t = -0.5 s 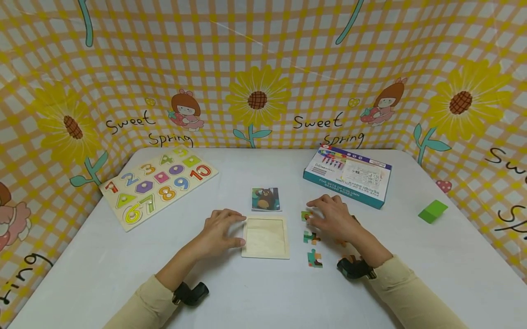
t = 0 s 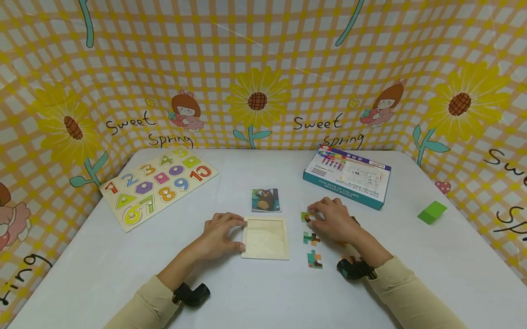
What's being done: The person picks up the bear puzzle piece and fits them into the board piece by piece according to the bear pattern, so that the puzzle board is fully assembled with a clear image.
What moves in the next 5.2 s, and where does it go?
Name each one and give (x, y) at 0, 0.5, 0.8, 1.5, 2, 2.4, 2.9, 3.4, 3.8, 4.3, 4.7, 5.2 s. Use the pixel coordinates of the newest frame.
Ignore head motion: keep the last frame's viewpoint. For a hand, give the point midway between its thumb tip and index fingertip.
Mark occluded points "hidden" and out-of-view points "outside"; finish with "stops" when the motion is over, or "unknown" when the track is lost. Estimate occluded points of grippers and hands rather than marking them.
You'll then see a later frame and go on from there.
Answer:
light green corner puzzle piece: (306, 217) (307, 217) (307, 217) (306, 217) (302, 215) (290, 216) (271, 222) (261, 225) (258, 226) stops
right hand: (323, 216) (323, 216) (324, 217) (324, 216) (320, 215) (308, 216) (290, 220) (279, 225) (276, 226) stops

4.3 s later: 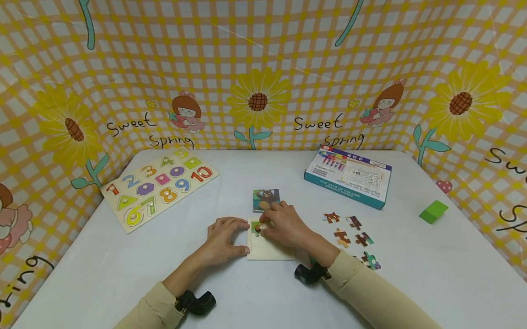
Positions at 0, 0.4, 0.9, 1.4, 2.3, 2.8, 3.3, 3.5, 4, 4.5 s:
right hand: (275, 227) (274, 226) (274, 226) (283, 225) (331, 216) (345, 216) stops

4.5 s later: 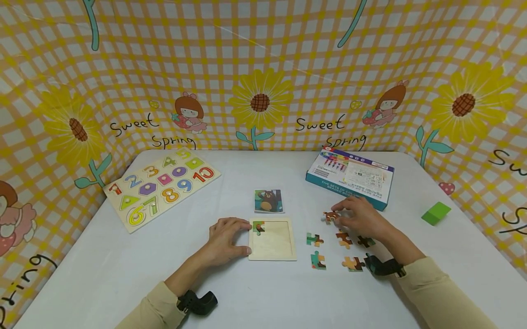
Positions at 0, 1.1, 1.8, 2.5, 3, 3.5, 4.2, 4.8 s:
brown bear-face puzzle piece: (331, 216) (291, 223) (272, 225) stops
right hand: (346, 215) (307, 224) (290, 225) stops

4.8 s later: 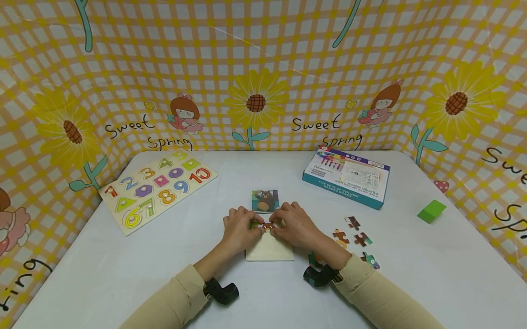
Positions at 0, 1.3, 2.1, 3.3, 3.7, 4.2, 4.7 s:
right hand: (284, 227) (301, 217) (343, 215) (367, 219) stops

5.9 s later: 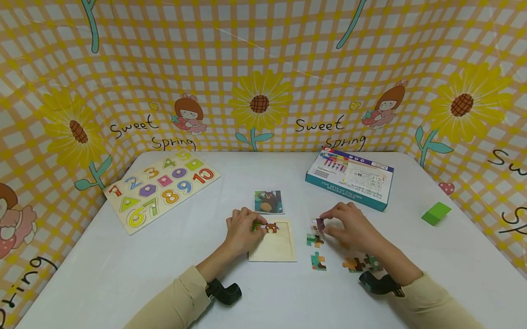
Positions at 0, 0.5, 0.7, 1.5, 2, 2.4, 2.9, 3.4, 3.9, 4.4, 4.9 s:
dark purple corner puzzle piece: (319, 224) (301, 227) (297, 227) (285, 228) stops
left hand: (280, 226) (280, 226) (280, 226) (279, 226) (280, 226) (280, 226) (283, 225) (292, 226) (291, 226) (291, 226) (286, 227)
right hand: (335, 223) (318, 227) (314, 227) (302, 227) stops

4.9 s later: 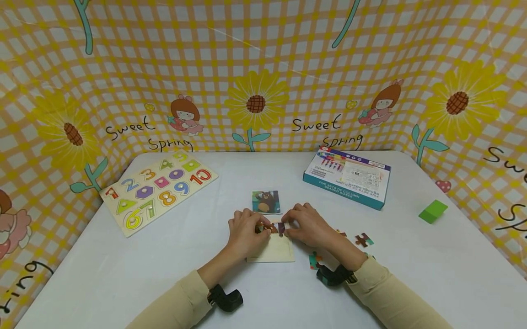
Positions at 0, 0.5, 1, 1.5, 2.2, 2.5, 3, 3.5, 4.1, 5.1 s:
green and brown edge puzzle piece: hidden hidden hidden hidden (311, 239) (312, 240) (312, 240) (312, 238) (294, 235) (265, 238)
left hand: (283, 227) (269, 234) (264, 240) stops
right hand: (298, 227) (298, 227) (298, 227) (302, 224) (322, 235) (327, 238) (328, 239) (328, 237) (310, 233) (282, 235)

